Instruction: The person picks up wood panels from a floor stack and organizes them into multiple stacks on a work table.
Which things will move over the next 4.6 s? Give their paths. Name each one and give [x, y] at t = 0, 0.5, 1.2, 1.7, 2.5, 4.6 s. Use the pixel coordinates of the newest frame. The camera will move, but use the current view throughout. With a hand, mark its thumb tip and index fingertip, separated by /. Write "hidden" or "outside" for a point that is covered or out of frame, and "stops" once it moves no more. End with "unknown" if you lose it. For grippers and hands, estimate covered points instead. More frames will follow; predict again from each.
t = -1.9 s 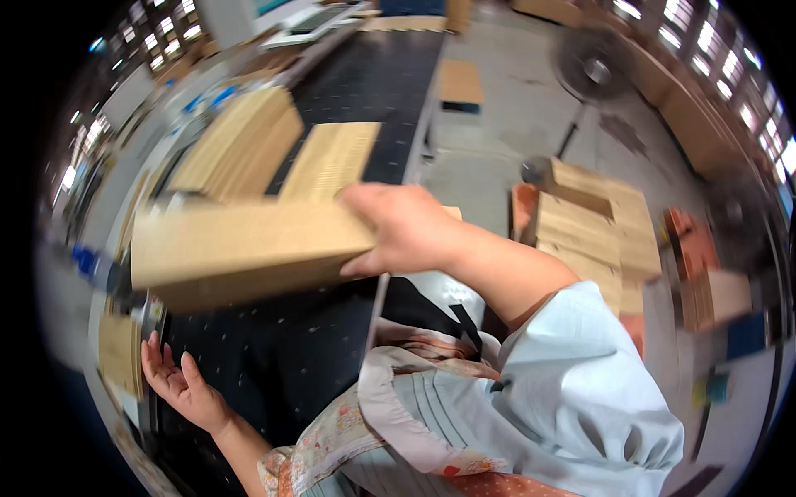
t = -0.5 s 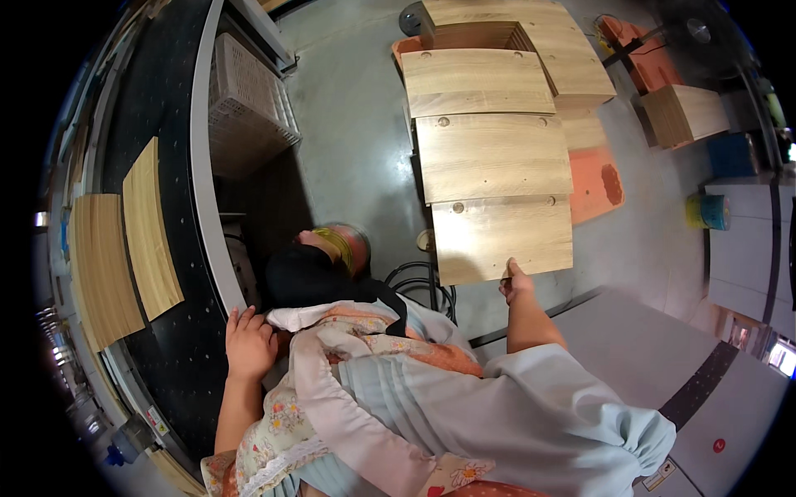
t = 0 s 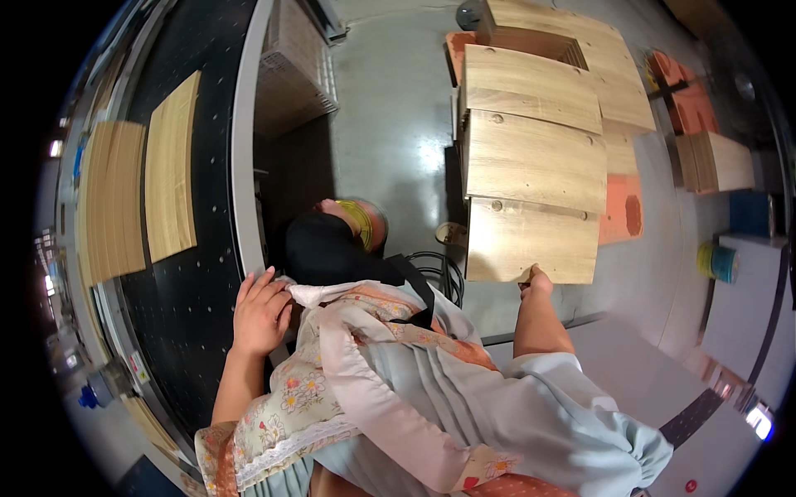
left hand: [288, 308]/[289, 297] [285, 338]/[280, 314] [300, 386]/[276, 372] [289, 392]/[298, 377] [282, 390]/[275, 380] [277, 374]/[287, 350]
right hand: [536, 263]/[531, 266] [489, 288]/[499, 292] [218, 174]/[214, 144] [241, 174]/[226, 152] [254, 161]/[239, 144] [255, 154]/[242, 141]

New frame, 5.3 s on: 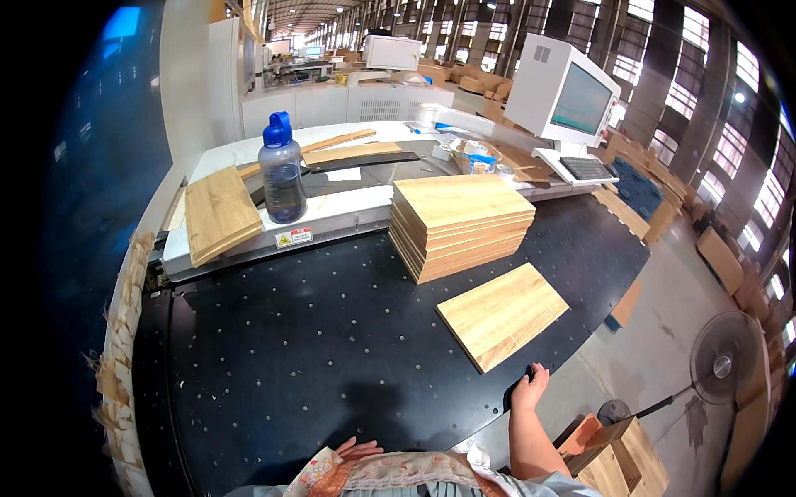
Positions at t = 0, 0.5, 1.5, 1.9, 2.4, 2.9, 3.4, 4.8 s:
plain light wood panel: [504, 314] [504, 314] [504, 314] [504, 314] [521, 324] [529, 363] [528, 301] [230, 332]
wood panel with drilled holes: hidden hidden hidden hidden hidden [301, 312] [301, 312] [343, 275]
right hand: [526, 379]/[533, 366] [526, 378]/[533, 365] [530, 375]/[536, 363] [485, 365]/[514, 347] [520, 382]/[528, 366] [550, 400]/[543, 398] [517, 403]/[526, 379] [366, 318]/[360, 298]

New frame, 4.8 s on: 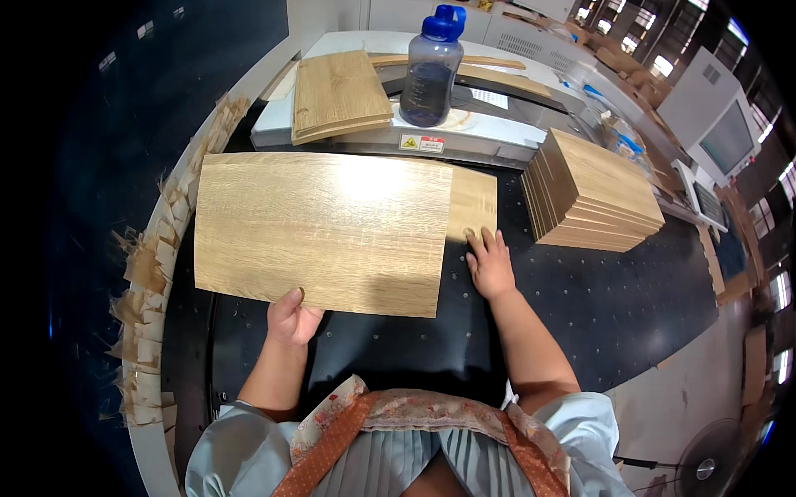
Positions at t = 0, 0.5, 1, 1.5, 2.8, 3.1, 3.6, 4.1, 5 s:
plain light wood panel: [323, 231] [290, 274] [281, 313] [339, 355] [475, 377] [448, 374] [432, 367] [447, 404] [526, 410]
wood panel with drilled holes: [470, 205] [468, 327] [492, 350] [447, 331] stops
left hand: [297, 292]/[302, 253] [310, 322]/[312, 273] [342, 344]/[348, 296] [314, 324]/[340, 284] [479, 382]/[520, 362] [497, 404]/[533, 384] [505, 403]/[530, 381] [494, 402]/[521, 384] [424, 347]/[464, 327]
right hand: [470, 256]/[472, 234] [512, 393]/[516, 374] [527, 392]/[537, 367] [505, 359]/[495, 327] [465, 284]/[448, 267] [480, 329]/[464, 307] [478, 332]/[462, 309] [462, 329]/[445, 307] [402, 285]/[385, 270]

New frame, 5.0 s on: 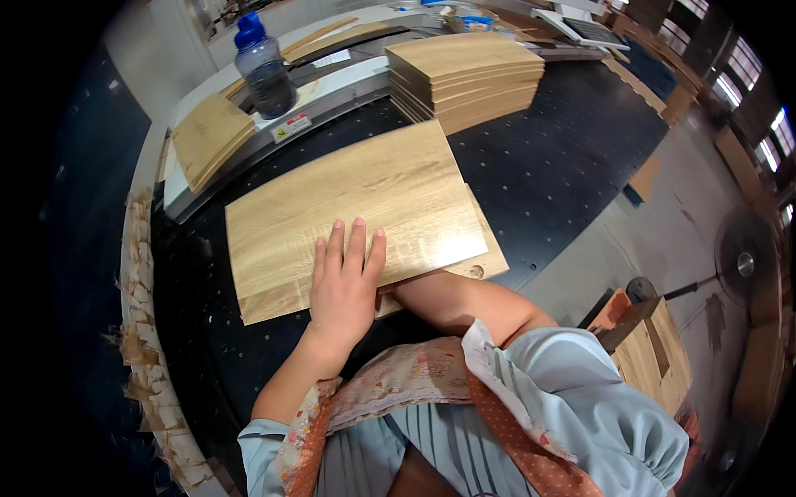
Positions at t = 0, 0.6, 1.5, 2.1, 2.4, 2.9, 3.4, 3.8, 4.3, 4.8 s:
plain light wood panel: [352, 217] [206, 219] [199, 212] [196, 209] [209, 200] [152, 216] [152, 216] [152, 216] hidden hidden
plain light wood panel: [465, 55] [465, 55] [465, 55] [465, 55] [465, 55] [465, 55] [462, 54] [473, 58] [471, 58] [475, 79]
left hand: [364, 274]/[381, 234] [267, 237]/[269, 214] unknown
right hand: [326, 239]/[312, 240] [466, 211]/[454, 205] [531, 246]/[539, 230] [524, 250]/[531, 232] [514, 248]/[524, 232] [452, 145]/[482, 111] [440, 106]/[473, 77] [479, 113]/[509, 96] [483, 77]/[480, 85] [502, 109]/[497, 112]

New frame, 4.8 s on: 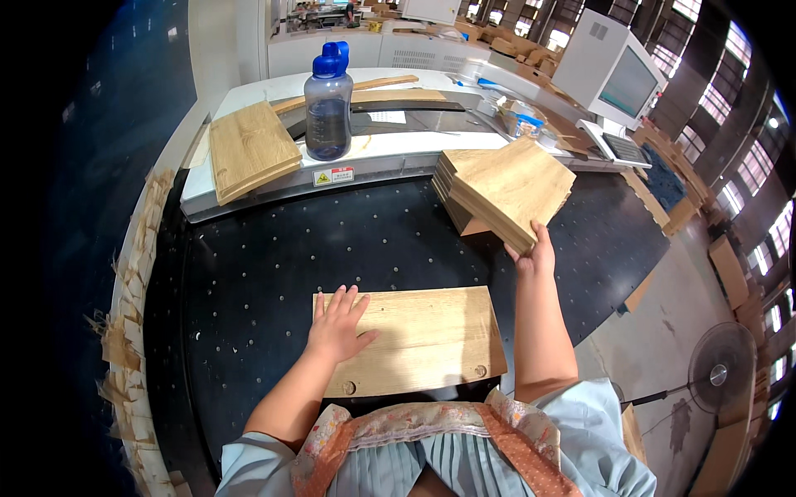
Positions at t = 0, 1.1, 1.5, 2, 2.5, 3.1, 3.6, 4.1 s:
small stack of wood panels: [511, 191] [556, 281] stops
plain light wood panel: [515, 183] [558, 271] [560, 268] [573, 274] [549, 327] [541, 266] [537, 256] [501, 253]
right hand: [534, 222]/[527, 221] [559, 323]/[571, 315] [537, 314]/[561, 296] [576, 319]/[578, 315] [551, 381]/[548, 351] [538, 365]/[535, 317] [518, 371]/[517, 325] [495, 376]/[491, 330]

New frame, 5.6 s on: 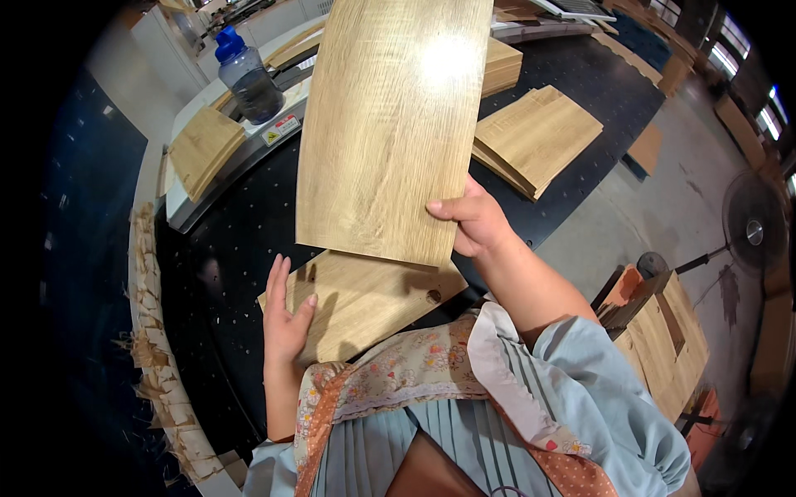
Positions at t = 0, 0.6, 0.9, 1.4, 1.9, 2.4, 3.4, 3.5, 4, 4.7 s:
plain light wood panel: [392, 124] [292, 226] [286, 229] [298, 225] [295, 215] [298, 221] [302, 223] [296, 231] [286, 277] [299, 276]
left hand: [312, 300]/[286, 260] [309, 272]/[314, 238] [318, 281]/[328, 248] [334, 286]/[325, 249] [345, 291]/[334, 269] [316, 294]/[307, 255] [283, 288]/[290, 255] [277, 292]/[288, 256] [286, 317]/[291, 290] [294, 321]/[293, 296]
right hand: [430, 206]/[418, 159] [386, 257]/[349, 241] [419, 231]/[403, 192] [441, 224]/[432, 196] [444, 229]/[437, 191] [436, 232]/[428, 195] [409, 237]/[396, 205] [405, 244]/[393, 211] [408, 222]/[403, 218] [409, 233]/[407, 226]

